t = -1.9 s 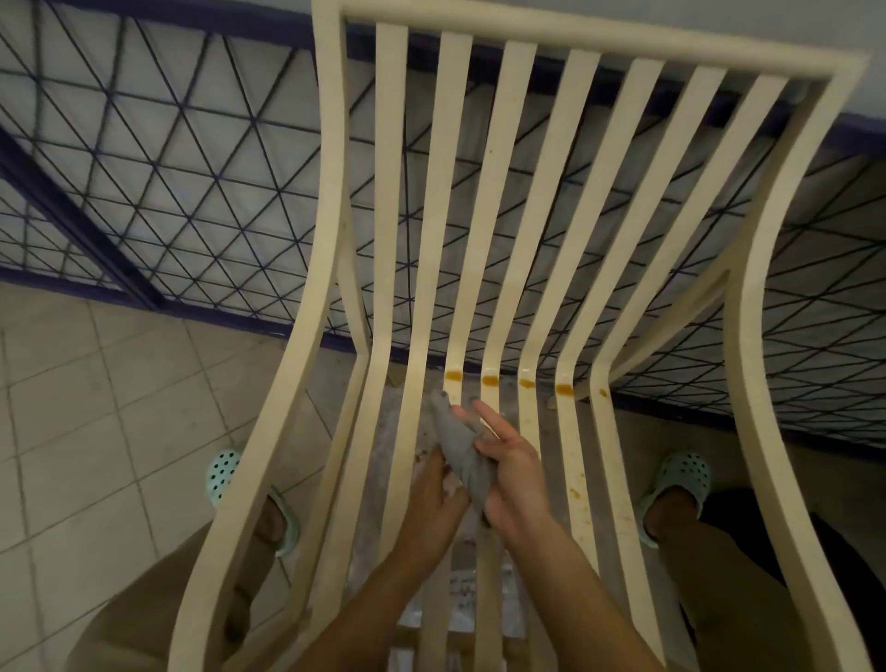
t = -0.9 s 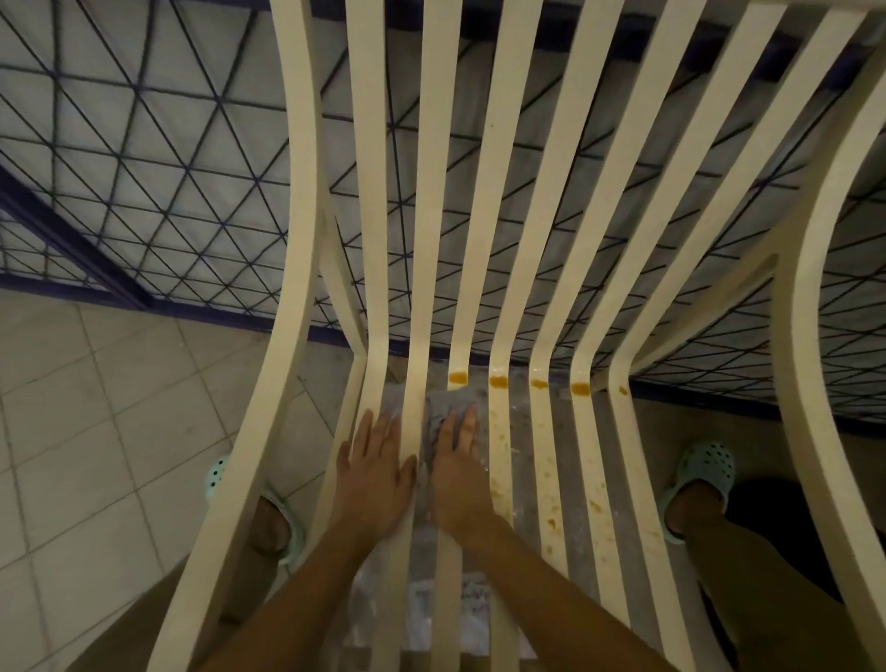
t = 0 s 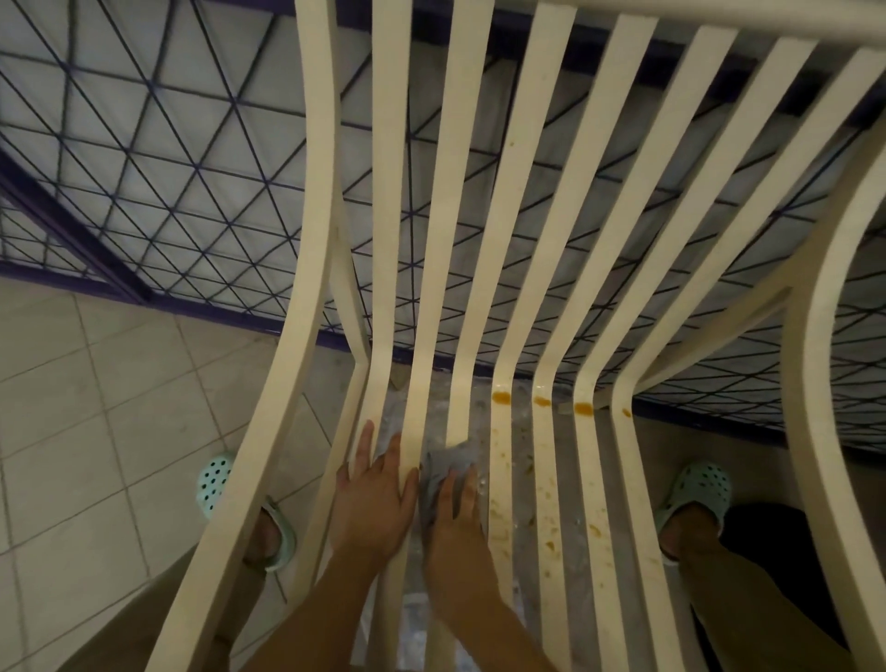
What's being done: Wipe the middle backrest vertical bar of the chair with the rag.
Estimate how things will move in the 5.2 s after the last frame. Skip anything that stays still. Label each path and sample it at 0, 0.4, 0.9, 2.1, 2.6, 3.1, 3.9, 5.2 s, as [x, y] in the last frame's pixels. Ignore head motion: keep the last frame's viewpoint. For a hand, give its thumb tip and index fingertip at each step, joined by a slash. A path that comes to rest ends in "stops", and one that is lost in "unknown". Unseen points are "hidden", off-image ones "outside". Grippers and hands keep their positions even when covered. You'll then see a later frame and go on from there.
gray rag: [448, 468] [451, 427] [454, 395] [448, 439] [460, 385] [464, 358] [494, 193] [471, 286]
right hand: [426, 535]/[443, 481] [433, 467]/[463, 416] [442, 439]/[465, 388] [438, 476]/[458, 429] [469, 376]/[473, 372] [473, 334]/[465, 350] [504, 162]/[503, 159] [482, 270]/[479, 265]

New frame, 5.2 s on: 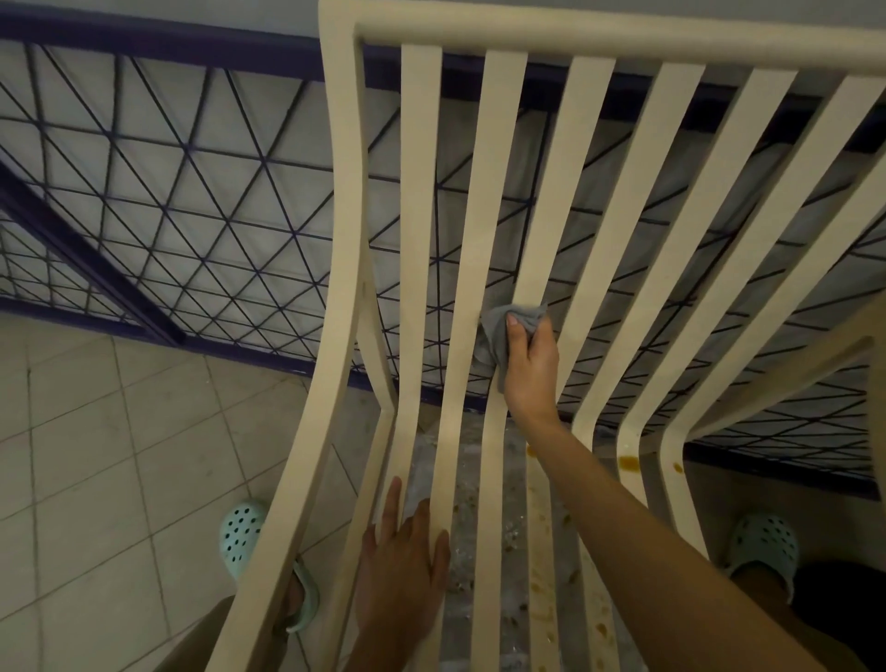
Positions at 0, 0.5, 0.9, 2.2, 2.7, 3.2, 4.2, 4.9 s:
gray rag: [504, 335] [482, 430] [486, 487] [484, 466] [504, 501] [529, 543] [555, 205] [570, 158]
right hand: [516, 319]/[512, 313] [488, 418]/[488, 423] [489, 480]/[486, 490] [500, 451]/[490, 464] unknown

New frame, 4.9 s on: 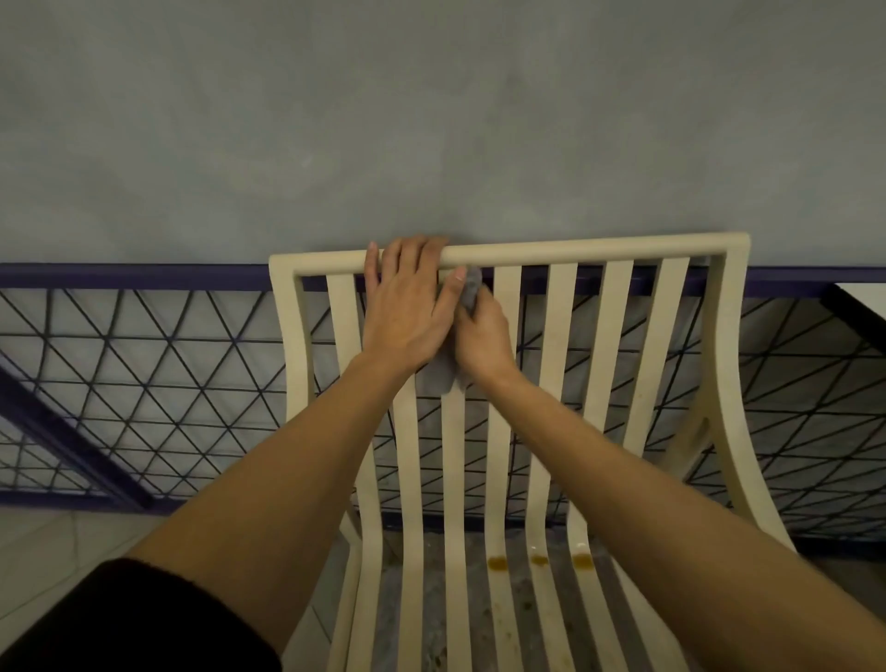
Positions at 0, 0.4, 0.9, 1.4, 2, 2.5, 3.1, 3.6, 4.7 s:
gray rag: [454, 326] [450, 372] [449, 433] [446, 464] [450, 508] [484, 440] [506, 313] [496, 369] [495, 400]
left hand: [456, 266]/[441, 241] [458, 270]/[441, 243] [460, 283]/[438, 240] [465, 306]/[439, 245] [462, 307]/[442, 250] [461, 303]/[447, 244] [487, 232]/[471, 258] [521, 244]/[478, 263] [523, 251]/[476, 259]
right hand: [454, 289]/[447, 291] [455, 367]/[447, 363] [455, 421]/[452, 412] [456, 456]/[452, 450] [446, 503]/[446, 497] [497, 411]/[484, 407] [513, 287]/[503, 286] [507, 349]/[492, 349] [498, 383]/[490, 377]

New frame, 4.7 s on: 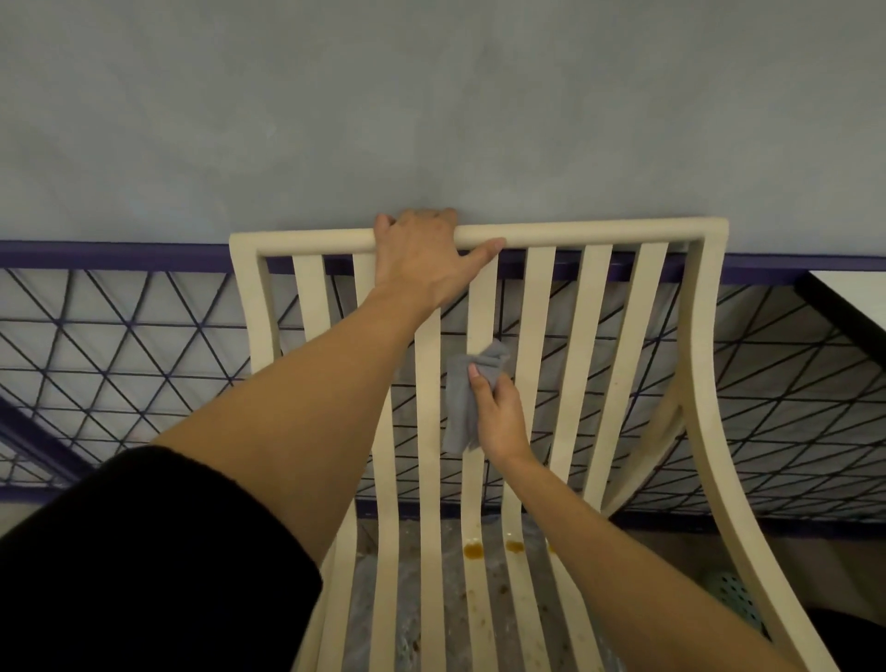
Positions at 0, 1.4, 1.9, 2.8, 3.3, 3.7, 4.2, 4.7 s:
gray rag: [471, 388] [468, 386] [466, 415] [475, 314] [466, 402] [464, 438] [463, 463] [461, 487]
right hand: [474, 370]/[466, 365] [464, 369]/[469, 359] [463, 399]/[469, 389] [467, 293]/[471, 276] [458, 390]/[467, 385] [455, 425]/[467, 410] [454, 450]/[470, 429] [451, 480]/[459, 461]

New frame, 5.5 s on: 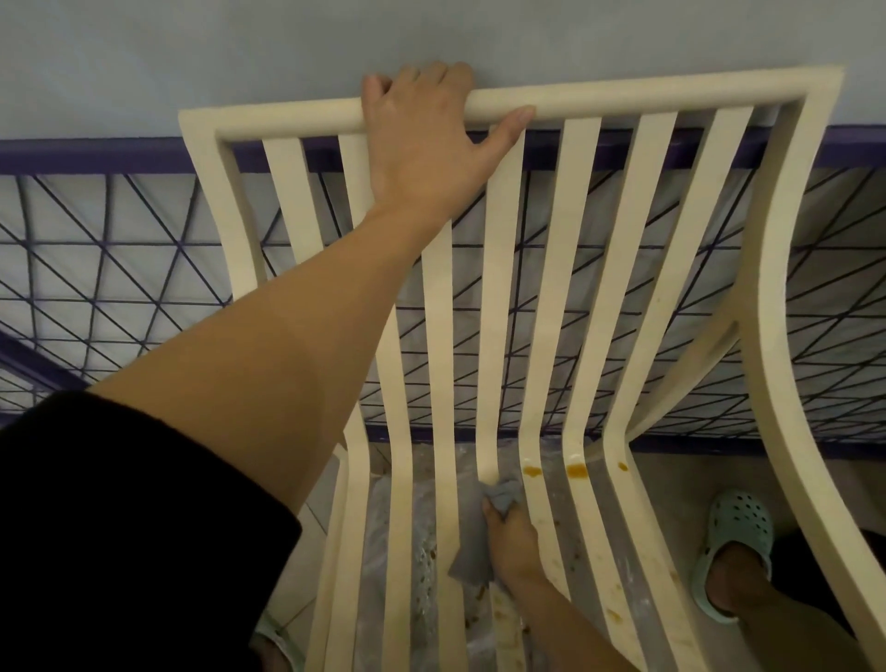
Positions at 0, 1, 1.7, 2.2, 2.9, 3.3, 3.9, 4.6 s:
gray rag: [483, 524] [485, 588] outside outside [482, 530] [487, 561] outside outside
left hand: [523, 102]/[461, 106] [497, 153]/[467, 86] outside/[469, 621] outside/[471, 652] outside/[459, 650] outside/[462, 652] outside/[468, 650] outside
right hand: [486, 498]/[489, 506] [496, 561]/[490, 556] outside outside [494, 512]/[484, 513] [492, 538]/[492, 536] outside outside

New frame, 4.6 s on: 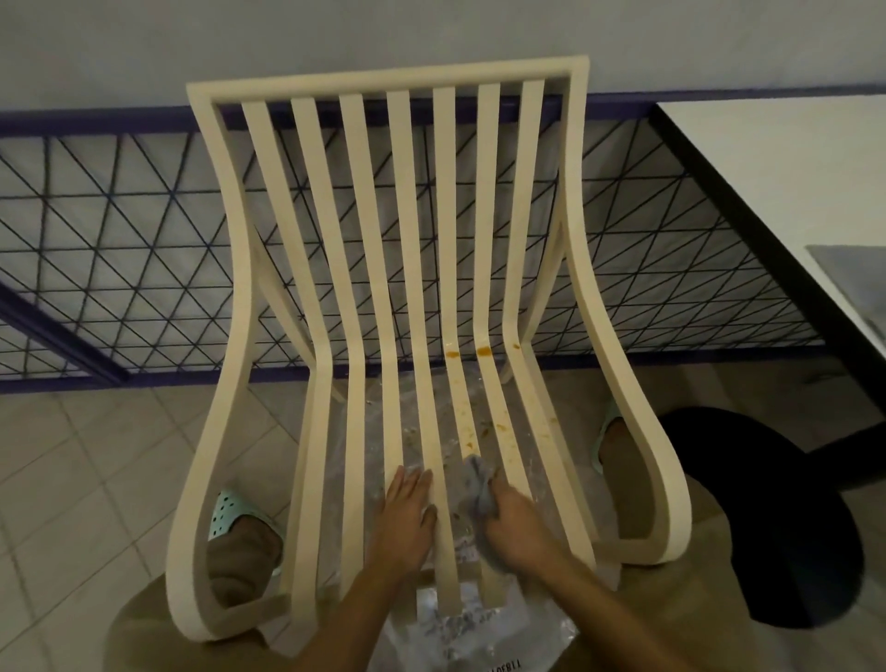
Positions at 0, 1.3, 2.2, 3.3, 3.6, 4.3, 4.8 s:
gray rag: [478, 496] [453, 425] [459, 423] [471, 485] [464, 451] [449, 354] [452, 368]
left hand: [432, 499]/[426, 464] [437, 488]/[432, 454] [435, 486]/[428, 450] [436, 480]/[432, 456] [433, 446]/[429, 420] stops
right hand: [475, 504]/[473, 491] [453, 411]/[453, 416] [465, 410]/[450, 413] [476, 475]/[472, 486] [473, 444]/[467, 455] [454, 348]/[445, 355] [453, 362]/[451, 369]

